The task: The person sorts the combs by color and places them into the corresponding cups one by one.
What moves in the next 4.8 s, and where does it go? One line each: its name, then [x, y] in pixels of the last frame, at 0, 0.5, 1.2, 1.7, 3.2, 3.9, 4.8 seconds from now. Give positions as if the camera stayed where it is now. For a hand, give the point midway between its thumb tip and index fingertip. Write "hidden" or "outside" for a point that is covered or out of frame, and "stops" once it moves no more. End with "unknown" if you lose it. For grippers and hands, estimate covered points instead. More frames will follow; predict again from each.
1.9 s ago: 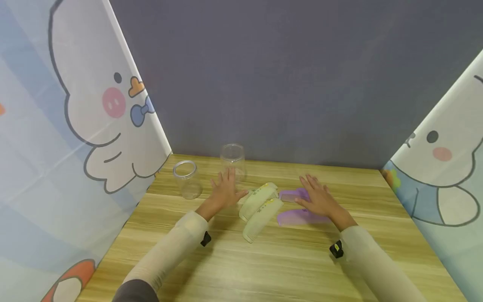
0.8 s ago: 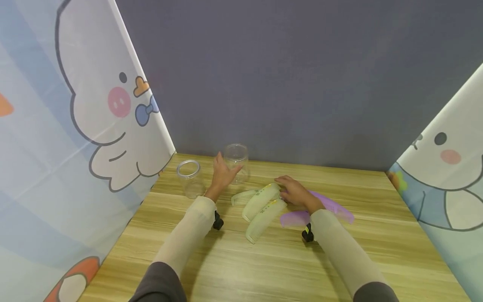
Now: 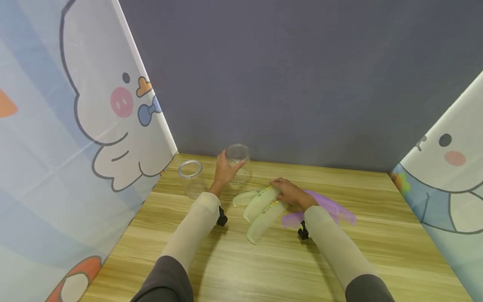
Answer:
pale green comb: [261, 201] [261, 201] [260, 201] [260, 199] [271, 187] [276, 160] [260, 150]
right hand: [273, 192] [272, 194] [272, 195] [274, 195] [288, 189] [293, 166] [276, 146]

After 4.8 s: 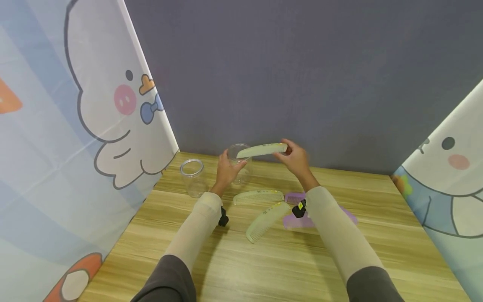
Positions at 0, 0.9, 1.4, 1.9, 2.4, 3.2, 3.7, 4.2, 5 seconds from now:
pale green comb: [262, 150] [239, 160] stops
pale green comb: [259, 196] [259, 196] [259, 196] [259, 196] [258, 197] [258, 197] [259, 196] [262, 192] [273, 179]
right hand: [278, 146] [275, 159] [274, 176] [273, 192] [273, 198] [273, 198] [273, 197] [276, 194] [291, 181]

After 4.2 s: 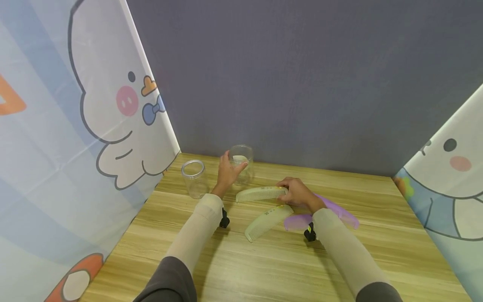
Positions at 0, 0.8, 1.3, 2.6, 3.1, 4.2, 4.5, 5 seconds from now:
pale green comb: [263, 193] [274, 180] [278, 168] [267, 154] [261, 152] [247, 154] stops
right hand: [277, 195] [291, 182] [297, 172] [283, 154] [273, 149] [273, 165] [277, 175] [278, 192]

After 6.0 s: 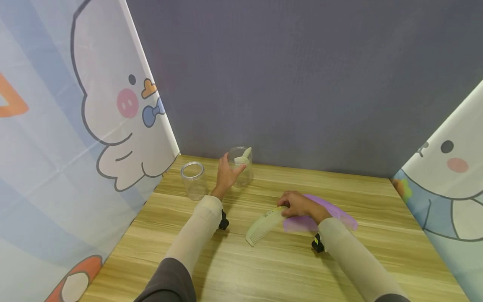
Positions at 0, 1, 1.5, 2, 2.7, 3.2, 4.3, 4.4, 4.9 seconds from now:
pale green comb: [266, 223] [265, 220] [266, 216] [266, 214] [268, 207] [272, 192] [278, 165] [277, 163] [273, 157]
right hand: [280, 215] [281, 217] [283, 214] [282, 212] [287, 206] [292, 192] [298, 168] [298, 167] [291, 158]

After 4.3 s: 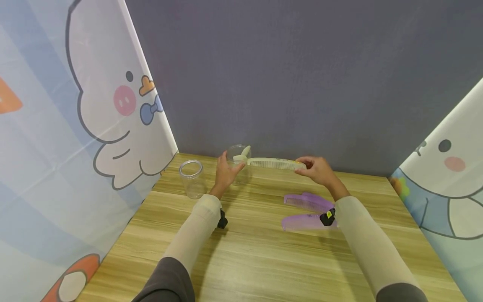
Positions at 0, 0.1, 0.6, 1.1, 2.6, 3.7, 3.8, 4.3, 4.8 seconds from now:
pale green comb: [277, 164] [276, 162] [272, 155] [265, 151] [238, 150] stops
right hand: [297, 167] [297, 165] [290, 157] [279, 148] [293, 158] [329, 207] [330, 209] [331, 213] [332, 214]

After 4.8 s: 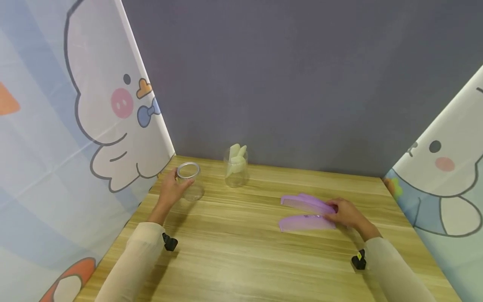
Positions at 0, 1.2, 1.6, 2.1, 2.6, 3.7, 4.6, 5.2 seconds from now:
purple comb: [309, 202] [307, 198] [301, 193] [288, 188] [275, 185] [254, 183] [232, 174] [219, 170]
right hand: [327, 214] [328, 206] [320, 202] [307, 196] [294, 192] [272, 187] [250, 179] [234, 174]

